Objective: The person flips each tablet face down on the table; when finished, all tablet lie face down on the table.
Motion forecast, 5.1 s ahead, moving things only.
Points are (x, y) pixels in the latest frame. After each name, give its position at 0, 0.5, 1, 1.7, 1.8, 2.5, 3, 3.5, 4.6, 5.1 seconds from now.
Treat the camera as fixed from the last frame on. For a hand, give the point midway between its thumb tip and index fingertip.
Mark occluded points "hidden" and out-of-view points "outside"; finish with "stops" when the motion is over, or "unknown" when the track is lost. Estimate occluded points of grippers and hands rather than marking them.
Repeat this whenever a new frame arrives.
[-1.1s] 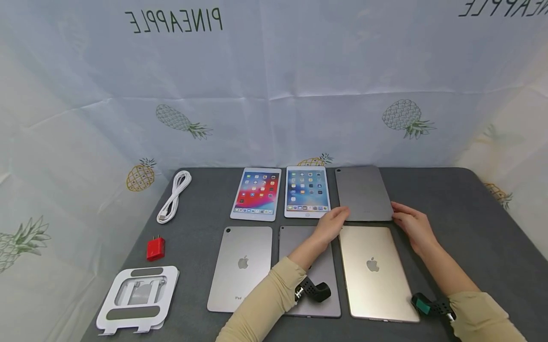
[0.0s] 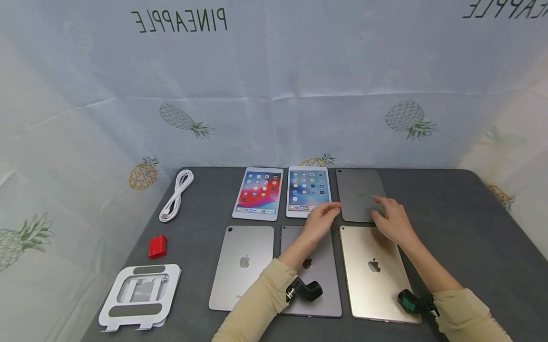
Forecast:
gold tablet with blue home screen: (308, 191) (308, 191) (308, 191) (308, 192) (308, 192) (309, 190) (307, 189) (308, 187) (311, 183) (318, 183)
left hand: (343, 208) (314, 201) (293, 202) (288, 200) (287, 200) (283, 195) (282, 193) (286, 189) (303, 182) (311, 190)
right hand: (378, 205) (350, 202) (334, 208) (332, 209) (332, 209) (331, 210) (306, 210) (301, 208) (311, 189) (323, 186)

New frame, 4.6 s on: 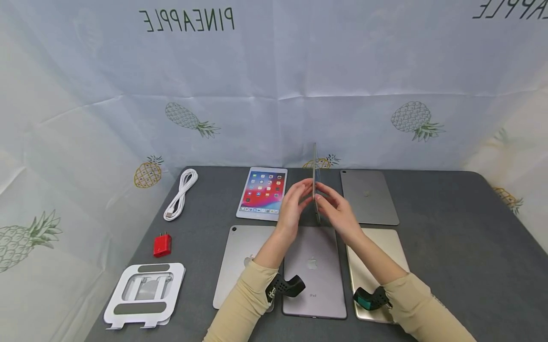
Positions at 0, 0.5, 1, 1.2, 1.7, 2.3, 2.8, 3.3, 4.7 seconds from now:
gold tablet with blue home screen: (316, 183) (324, 184) (334, 186) (335, 187) (326, 190) (319, 192) (316, 194) stops
left hand: (308, 182) (316, 190) (320, 207) (318, 209) (306, 207) (300, 207) (299, 207) (299, 208) (263, 194)
right hand: (316, 190) (328, 187) (350, 190) (355, 193) (352, 201) (345, 205) (342, 210) (339, 213) (299, 203)

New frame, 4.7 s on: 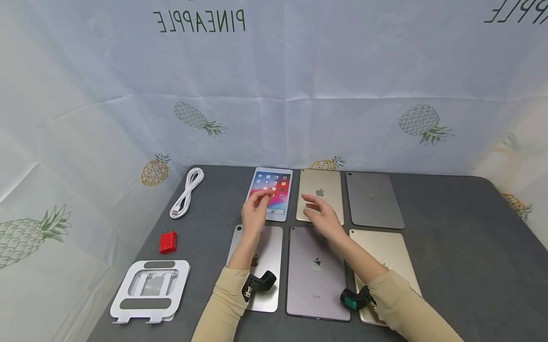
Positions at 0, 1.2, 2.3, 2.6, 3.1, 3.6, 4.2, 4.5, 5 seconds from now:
gold tablet with red home screen: (269, 194) (268, 193) (272, 185) (277, 183) (284, 181) (293, 181) (301, 182) (302, 183) (294, 186)
left hand: (269, 194) (244, 198) (250, 186) (260, 184) (271, 180) (283, 182) (288, 203) (287, 202) (275, 202)
right hand: (304, 204) (285, 212) (264, 202) (268, 197) (278, 190) (293, 183) (310, 183) (316, 186) (312, 194)

